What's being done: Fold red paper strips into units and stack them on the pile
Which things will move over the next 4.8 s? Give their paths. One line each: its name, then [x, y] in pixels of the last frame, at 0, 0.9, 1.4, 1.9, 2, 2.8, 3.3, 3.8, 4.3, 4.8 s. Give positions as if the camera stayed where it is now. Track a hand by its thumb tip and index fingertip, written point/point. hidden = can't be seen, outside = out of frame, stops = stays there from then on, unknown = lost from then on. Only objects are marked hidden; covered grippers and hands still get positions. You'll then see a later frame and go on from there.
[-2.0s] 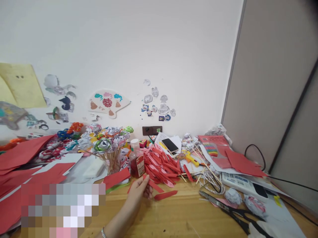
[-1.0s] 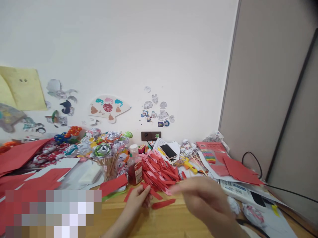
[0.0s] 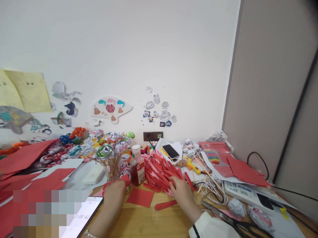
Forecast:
red rectangular paper strip: [122, 181] [126, 181] [150, 203] [152, 208] [153, 204] [157, 198] [158, 198] [160, 196] [161, 192] [161, 191]
left hand: [124, 186]/[123, 189] [122, 177]/[122, 177] [153, 188]/[151, 195] [159, 194]/[159, 196] [161, 198]/[160, 193] [162, 199]/[159, 199] [163, 199]/[161, 204] [162, 200]/[159, 206] [161, 198]/[158, 203] [160, 196]/[156, 201]
right hand: [173, 183]/[170, 180] [171, 186]/[168, 187] [159, 194]/[157, 196] [158, 194]/[159, 196] [159, 191]/[161, 195] [161, 190]/[163, 194] [162, 187]/[165, 192] [166, 182]/[167, 185] [168, 180]/[169, 183] [170, 178]/[171, 181]

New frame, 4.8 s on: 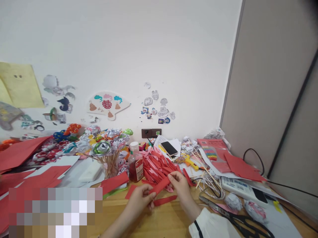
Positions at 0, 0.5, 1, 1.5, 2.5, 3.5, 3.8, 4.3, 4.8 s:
red rectangular paper strip: [160, 187] [160, 187] [159, 186] [161, 185] [156, 197] [154, 203] [154, 200] [157, 194] [158, 194]
left hand: [159, 192]/[155, 197] [158, 189]/[154, 197] [157, 188]/[154, 197] [158, 189]/[155, 198] [162, 196]/[159, 202] [164, 205]/[160, 205] [164, 203]/[159, 204] [162, 203]/[155, 206] [163, 205]/[157, 209]
right hand: [169, 175]/[169, 178] [168, 174]/[169, 178] [163, 181]/[164, 183] [155, 192]/[155, 198] [158, 187]/[162, 193] [158, 186]/[164, 196] [157, 192]/[159, 196] [161, 183]/[165, 189] [166, 178]/[167, 190]

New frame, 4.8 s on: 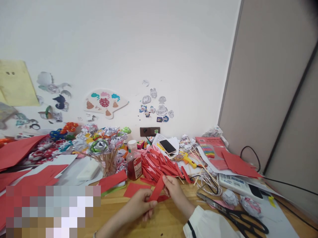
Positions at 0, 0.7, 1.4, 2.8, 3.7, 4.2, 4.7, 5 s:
red rectangular paper strip: [157, 191] [153, 200] [151, 196] [147, 203] [148, 206] stops
left hand: [161, 202]/[155, 206] [155, 186]/[161, 199] [157, 189]/[154, 191] [157, 187]/[151, 195] [157, 190]/[156, 196] [157, 189]/[158, 196] stops
right hand: [164, 176]/[165, 188] [161, 180]/[161, 191] [161, 180]/[159, 190] [157, 184]/[156, 192] [156, 187]/[158, 192] [155, 188]/[159, 192] [157, 185]/[160, 193] [156, 186]/[159, 194]

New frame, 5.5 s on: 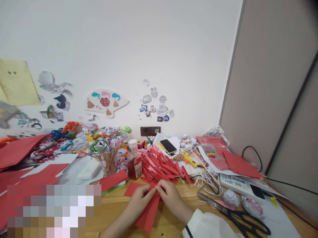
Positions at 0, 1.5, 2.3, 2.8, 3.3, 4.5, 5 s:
red rectangular paper strip: [149, 209] [154, 206] [154, 208] [158, 208] [156, 209] [158, 216] [158, 215]
left hand: [157, 189]/[157, 196] [153, 182]/[154, 192] [158, 188]/[155, 190] [156, 186]/[155, 192] [157, 190]/[156, 192] [158, 194]/[154, 198] [155, 192]/[153, 196]
right hand: [157, 186]/[159, 194] [156, 187]/[160, 195] [157, 186]/[159, 195] [158, 188]/[160, 196] [157, 188]/[159, 195] [157, 196]/[159, 203] [157, 194]/[159, 201]

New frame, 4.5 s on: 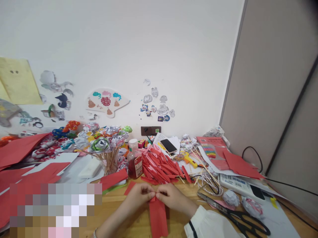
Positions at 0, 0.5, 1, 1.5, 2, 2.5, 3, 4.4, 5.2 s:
red rectangular paper strip: [158, 216] [158, 215] [159, 211] [157, 210] [156, 197] [157, 186] [152, 193] [151, 195] [151, 196]
left hand: [158, 194]/[154, 198] [155, 192]/[153, 196] [156, 188]/[154, 194] [155, 185]/[153, 193] [151, 183]/[151, 187] [155, 187]/[151, 189] [154, 187]/[153, 192] [154, 186]/[153, 192] [155, 189]/[153, 195]
right hand: [157, 195]/[159, 202] [157, 194]/[159, 201] [155, 193]/[158, 197] [155, 190]/[159, 196] [158, 192]/[159, 193] [162, 177]/[164, 180] [160, 179]/[156, 184] [157, 187]/[159, 190] [157, 187]/[160, 190]

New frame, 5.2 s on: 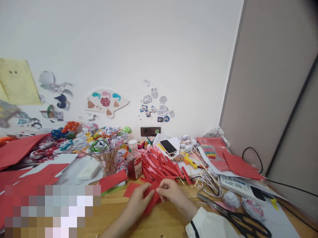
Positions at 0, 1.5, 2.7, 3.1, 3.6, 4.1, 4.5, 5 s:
red rectangular paper strip: [151, 198] [155, 208] [154, 206] [155, 206] [156, 211] [157, 204] [157, 204] [157, 207]
right hand: [157, 188]/[160, 192] [157, 192]/[160, 197] [156, 192]/[159, 198] [155, 192]/[159, 198] [154, 194]/[158, 198] [157, 189]/[161, 196] [157, 189]/[162, 195] [156, 192]/[161, 198]

